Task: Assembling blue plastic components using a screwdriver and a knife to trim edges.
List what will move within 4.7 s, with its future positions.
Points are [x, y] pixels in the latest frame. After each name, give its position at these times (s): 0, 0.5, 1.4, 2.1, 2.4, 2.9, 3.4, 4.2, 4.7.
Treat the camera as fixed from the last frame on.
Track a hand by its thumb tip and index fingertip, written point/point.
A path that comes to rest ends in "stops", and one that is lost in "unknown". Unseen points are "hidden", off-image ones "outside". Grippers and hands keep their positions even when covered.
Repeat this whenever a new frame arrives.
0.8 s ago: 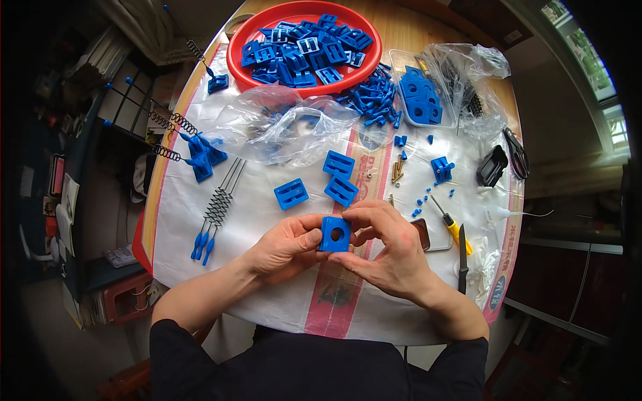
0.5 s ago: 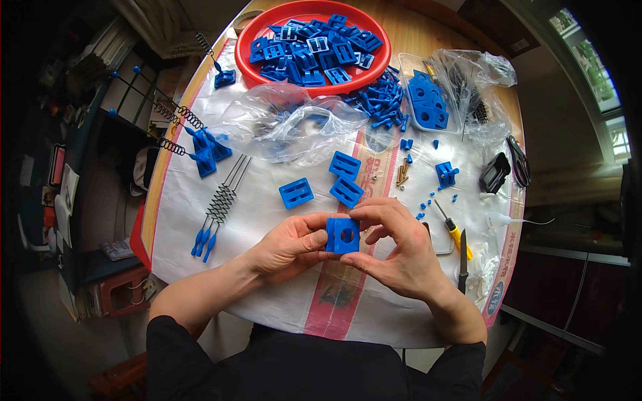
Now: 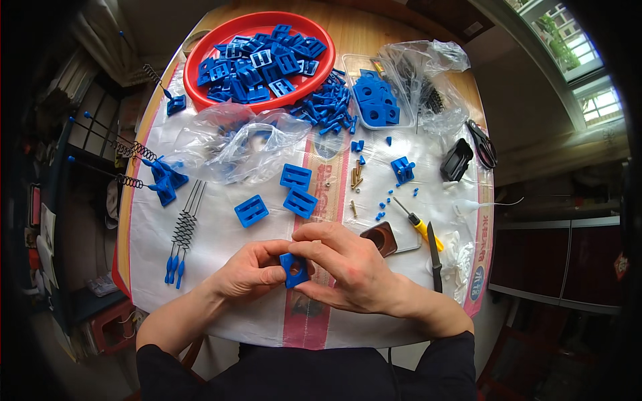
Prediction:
blue square plate with round hole: [294, 270] [338, 244] [422, 146] stops
blue square plate with round hole: hidden hidden hidden hidden hidden [393, 107] [408, 104] [385, 285] [379, 287]
blue slotted plastic block: [251, 211] [251, 211] [251, 211] [251, 211] [251, 211] [251, 211] [251, 211] [253, 210] [302, 263]
left hand: [285, 270]/[308, 249] [288, 293]/[320, 253] [286, 299]/[317, 267] [289, 298]/[317, 268] [289, 290]/[317, 265] unknown
right hand: [307, 283]/[294, 245] [350, 256]/[350, 219] [423, 157]/[434, 141] [435, 135]/[440, 129] [405, 112]/[403, 102] [396, 111]/[392, 103] [422, 106]/[422, 101] [394, 285]/[395, 276] [392, 254]/[395, 227]

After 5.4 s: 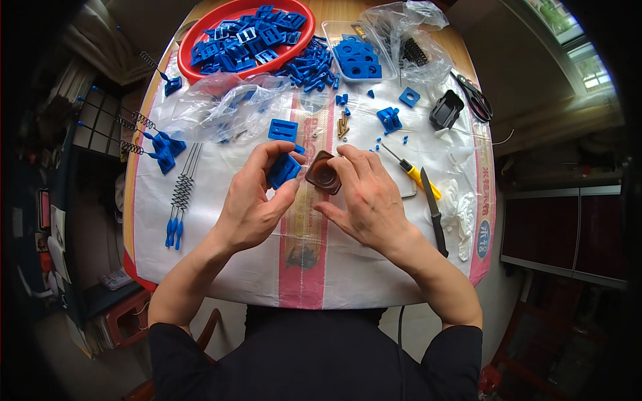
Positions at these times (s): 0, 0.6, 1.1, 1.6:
blue slotted plastic block: [283, 170] [345, 205] [351, 207] [349, 208]
brown square holder with round recess: [325, 172] [358, 205] [358, 206] [356, 212]
left hand: [293, 183]/[295, 144] [340, 219]/[353, 189] [343, 226]/[359, 191] [343, 221]/[352, 194]
right hand: [327, 202]/[339, 167] [370, 232]/[379, 169] [363, 230]/[364, 184] [365, 228]/[360, 187]

